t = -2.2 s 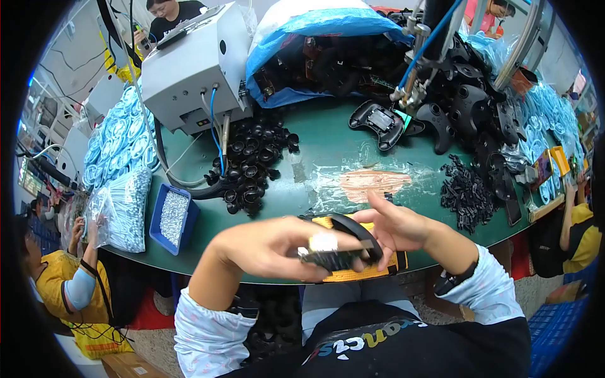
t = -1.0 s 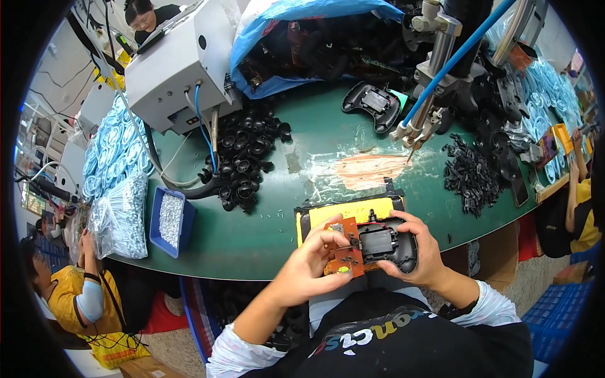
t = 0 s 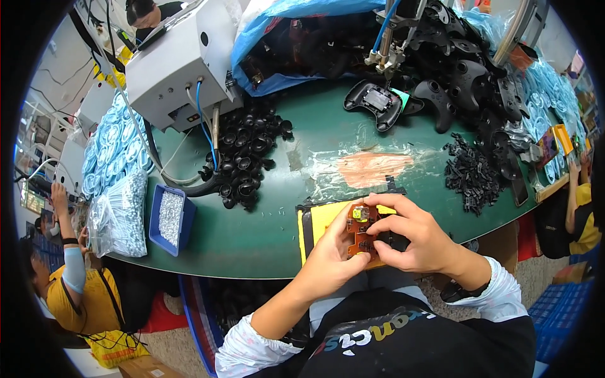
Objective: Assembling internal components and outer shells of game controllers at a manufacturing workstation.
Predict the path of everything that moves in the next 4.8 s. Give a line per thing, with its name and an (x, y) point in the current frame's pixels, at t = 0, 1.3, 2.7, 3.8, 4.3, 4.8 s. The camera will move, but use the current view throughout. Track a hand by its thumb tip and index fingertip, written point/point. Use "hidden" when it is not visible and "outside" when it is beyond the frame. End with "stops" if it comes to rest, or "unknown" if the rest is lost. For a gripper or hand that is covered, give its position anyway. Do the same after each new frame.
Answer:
black controller back shell: (388, 240) (363, 240) (389, 229) (389, 229) (369, 242) (369, 233)
orange circuit board: (363, 234) (338, 232) (361, 235) (361, 230) (352, 205) (358, 222)
left hand: (372, 257)/(362, 200) (340, 237)/(343, 217) (366, 245)/(363, 221) (357, 238)/(359, 220) (358, 264)/(346, 241) (334, 252)/(330, 244)
right hand: (378, 241)/(379, 230) (375, 258)/(373, 234) (390, 241)/(389, 233) (376, 243)/(362, 205) (376, 194)/(374, 184) (382, 219)/(384, 209)

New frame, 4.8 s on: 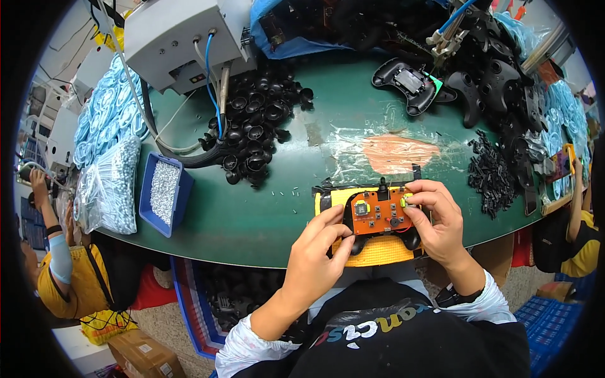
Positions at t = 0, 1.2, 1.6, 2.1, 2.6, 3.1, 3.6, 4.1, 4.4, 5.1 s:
left hand: (351, 242)/(348, 233) (360, 252)/(362, 230) (367, 235)/(373, 213) (366, 233)/(366, 214) (364, 234)/(361, 219) (367, 237)/(366, 219) (369, 240)/(364, 221) (365, 244)/(364, 228) (364, 242)/(363, 223) (360, 238)/(364, 226)
right hand: (406, 211)/(411, 201) (406, 212)/(410, 206) (405, 215)/(419, 204) (412, 224)/(419, 218) (419, 231)/(427, 216) (423, 231)/(423, 217) (411, 217)/(413, 201) (408, 217)/(411, 208) (410, 218)/(412, 209) (404, 224)/(396, 212)

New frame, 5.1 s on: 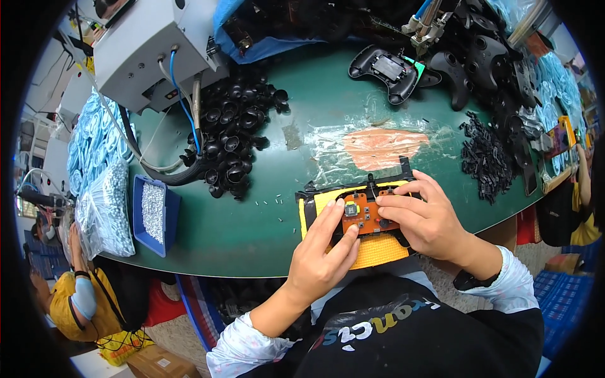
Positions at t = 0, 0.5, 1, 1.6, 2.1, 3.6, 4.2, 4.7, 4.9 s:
black controller front shell: (452, 74) (452, 74) (452, 74) (452, 74) (452, 74) (452, 74) (452, 74) (463, 87) (448, 84)
black thumbstick cap: hidden hidden (318, 185) (415, 189) (396, 207) (392, 206) (391, 206) (395, 203) (395, 203)
black thumbstick cap: hidden hidden hidden (219, 195) (313, 197) (348, 215) (343, 216) (347, 211) (347, 211)
left hand: (350, 240)/(352, 228) (228, 213)/(220, 200) (220, 192)/(213, 186) (219, 203)/(214, 188) (308, 208)/(305, 189) (348, 228)/(347, 208) (338, 225)/(341, 207) (314, 232)/(307, 208) (310, 236)/(305, 216)
right hand: (395, 221)/(384, 210) (301, 188)/(290, 180) (325, 177)/(319, 172) (424, 209)/(423, 198) (404, 218)/(406, 208) (397, 216)/(398, 210) (407, 199)/(406, 186) (455, 92)/(461, 75) (452, 95)/(457, 73)

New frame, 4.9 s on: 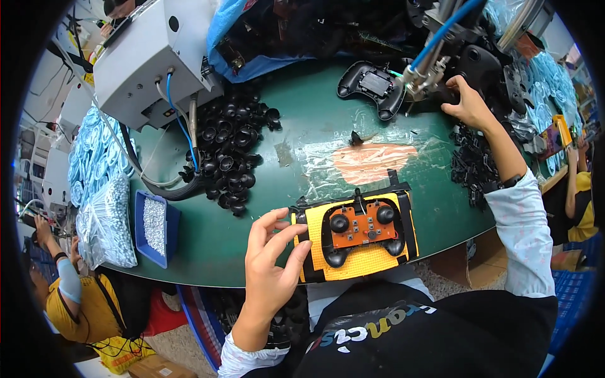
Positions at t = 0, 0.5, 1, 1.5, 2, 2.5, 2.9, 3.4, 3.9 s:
black controller back shell: (363, 234) hidden hidden hidden (385, 264) (382, 268) (385, 271) (385, 273) (390, 253)
black controller front shell: (441, 94) (368, 229) (362, 223) (364, 224) (384, 258) (383, 264) (387, 267) (387, 270) (380, 249)
left hand: (306, 246)/(300, 228) (348, 254)/(314, 205) (350, 244)/(332, 207) (350, 243)/(334, 206) (375, 275)/(369, 248) (371, 269)/(367, 249) (373, 271)/(370, 250) (372, 271)/(372, 252) (361, 271)/(341, 240)
right hand: (444, 105)/(449, 83) (388, 249)/(381, 213) (375, 250)/(371, 213) (374, 250)/(370, 212) (382, 275)/(384, 247) (375, 269)/(375, 254) (389, 271)/(388, 253) (377, 278)/(376, 261) (392, 281)/(403, 204)

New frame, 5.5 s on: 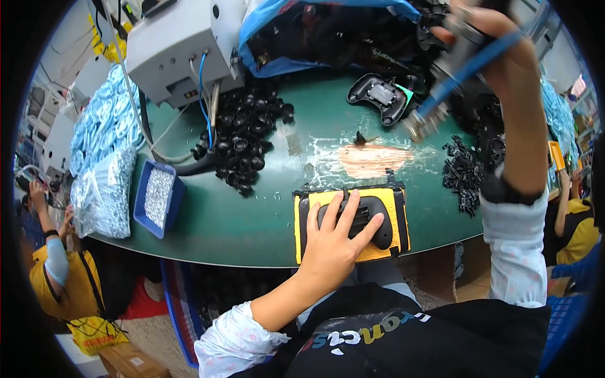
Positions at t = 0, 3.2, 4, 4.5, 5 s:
pneumatic screwdriver with blue hose: (463, 61) (349, 172) (366, 170) (364, 173) (411, 272)
left hand: (349, 240)/(377, 217) (350, 220)/(343, 212) (356, 235)/(329, 190) (356, 236)/(336, 199) (353, 216)/(344, 197)
right hand: (487, 7)/outside (449, 22)/(412, 41) (488, 51)/(452, 67) (538, 89)/(504, 101) (531, 272)/(528, 300)

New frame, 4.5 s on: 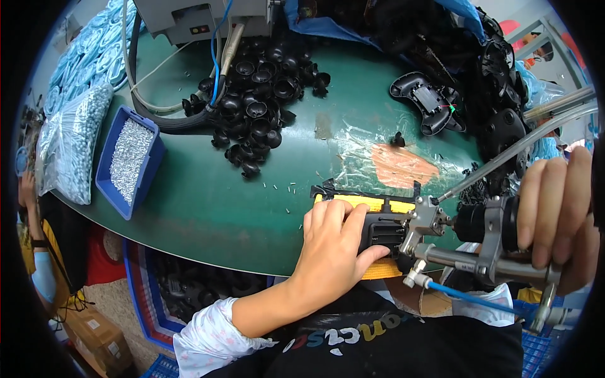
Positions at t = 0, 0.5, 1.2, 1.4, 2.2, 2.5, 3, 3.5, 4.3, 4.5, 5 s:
black controller back shell: (380, 232) (379, 233) (380, 234) (392, 237) (385, 273) (390, 270) hidden hidden hidden hidden hidden
black controller front shell: hidden hidden hidden (391, 248) (388, 262) (394, 259) hidden hidden hidden hidden hidden
pneumatic screwdriver with blue hose: (487, 232) (484, 325) (505, 313) (566, 206) (535, 77) stops
black controller back shell: (424, 101) (424, 101) (424, 101) (424, 101) (424, 101) (424, 101) (424, 101) (523, 202) (402, 266) (396, 280) (403, 292)
orange circuit board: hidden hidden hidden hidden hidden hidden hidden (528, 190) (374, 229) (375, 244) (391, 243)
left hand: (377, 251)/(368, 207) (379, 229)/(371, 204) (372, 247)/(366, 203) (359, 277)/(389, 235) (369, 275)/(371, 248) (372, 268)/(370, 243) (303, 331)/(292, 272) (342, 255)/(350, 244) (363, 239)/(371, 220) (374, 251)/(378, 223) (388, 255)/(386, 221)

